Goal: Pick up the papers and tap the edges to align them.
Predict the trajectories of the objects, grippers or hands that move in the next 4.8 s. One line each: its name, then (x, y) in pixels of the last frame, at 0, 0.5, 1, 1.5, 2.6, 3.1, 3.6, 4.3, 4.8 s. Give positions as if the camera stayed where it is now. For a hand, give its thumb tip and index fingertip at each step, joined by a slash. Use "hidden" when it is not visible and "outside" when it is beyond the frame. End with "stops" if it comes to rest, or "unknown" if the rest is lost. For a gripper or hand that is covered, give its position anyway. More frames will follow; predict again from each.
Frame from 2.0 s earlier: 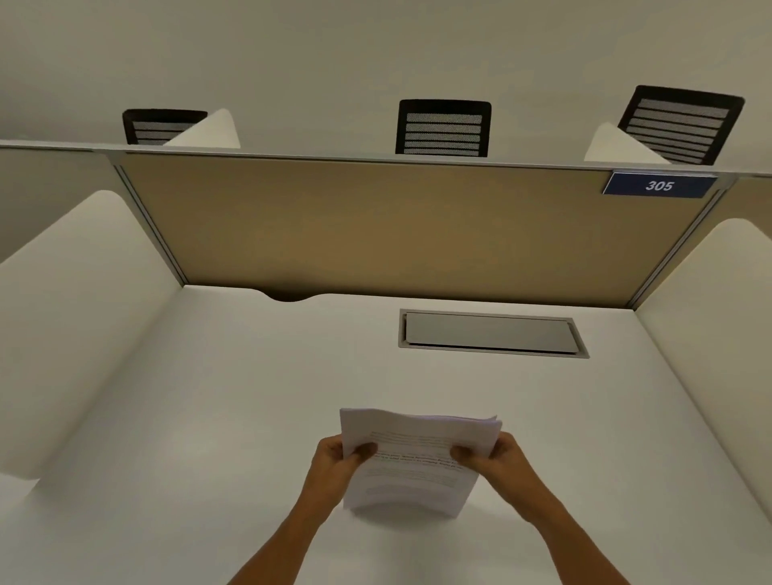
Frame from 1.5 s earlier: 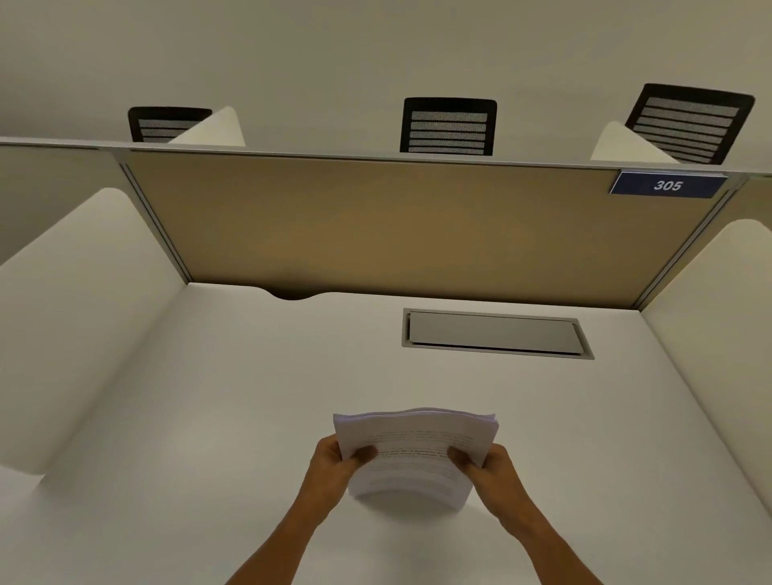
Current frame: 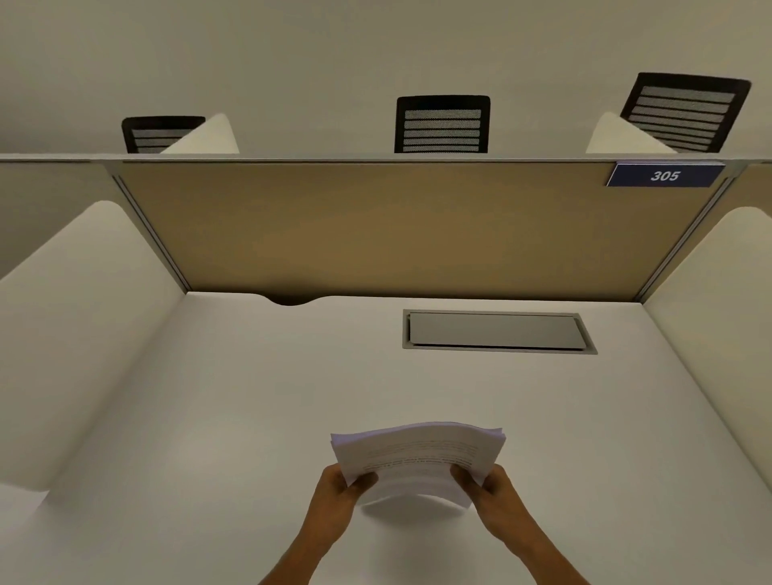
stack of printed white papers: (416, 463) (414, 466) (417, 457) (430, 460) (403, 456) (401, 460) (400, 457) (401, 464) (405, 461)
left hand: (373, 475)/(377, 454) (375, 486)/(381, 466) (367, 429)/(312, 370) (371, 424)/(382, 419) (338, 446)/(346, 437) (335, 453)/(342, 445) (335, 454)/(339, 443) (335, 467)/(339, 454) (337, 462)/(341, 452)
right hand: (453, 464)/(444, 450) (450, 474)/(441, 463) (448, 448)/(447, 447) (461, 439)/(462, 441) (469, 453)/(460, 444) (469, 453)/(459, 446) (467, 455)/(454, 445) (467, 457)/(458, 450) (473, 457)/(464, 449)

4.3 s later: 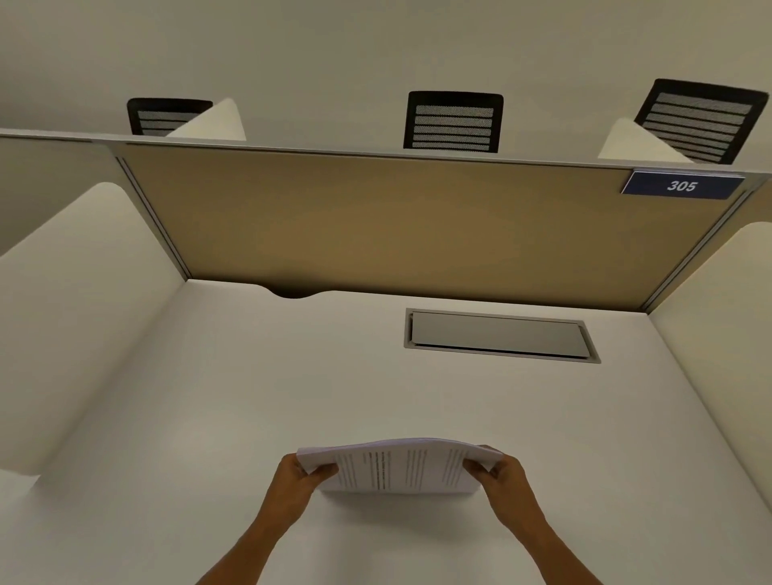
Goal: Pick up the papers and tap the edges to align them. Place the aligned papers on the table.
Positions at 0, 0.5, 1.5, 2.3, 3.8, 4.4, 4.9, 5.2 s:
stack of printed white papers: (399, 467) (404, 464) (403, 468) (415, 504) (330, 454) (251, 399) (204, 353) (196, 339)
left hand: (333, 467)/(337, 454) (335, 462)/(339, 452) (334, 465)/(341, 457) (364, 450)/(363, 425) (279, 429)/(284, 421) (200, 404)/(203, 395) (169, 353)/(164, 352) (165, 338)/(162, 337)
right hand: (467, 463)/(458, 456) (473, 464)/(464, 455) (475, 473)/(464, 462) (450, 443)/(444, 442) (379, 446)/(390, 401) (293, 394)/(295, 379) (242, 362)/(231, 357) (229, 350)/(222, 347)

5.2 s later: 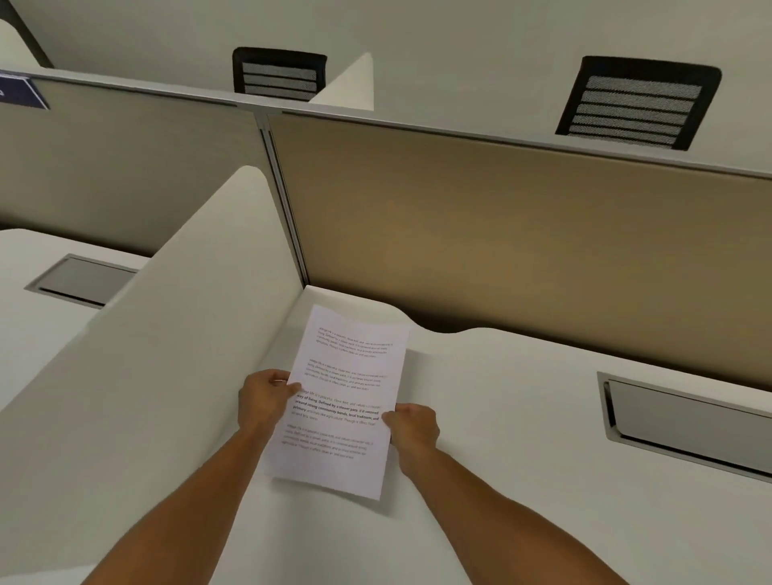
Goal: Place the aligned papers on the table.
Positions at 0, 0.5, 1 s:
stack of printed white papers: (341, 398) (329, 377) (329, 379)
left hand: (300, 387)/(295, 383) (290, 366)/(282, 361) (288, 370)/(283, 368)
right hand: (388, 424)/(381, 421) (372, 394)/(371, 396) (374, 390)/(373, 392)

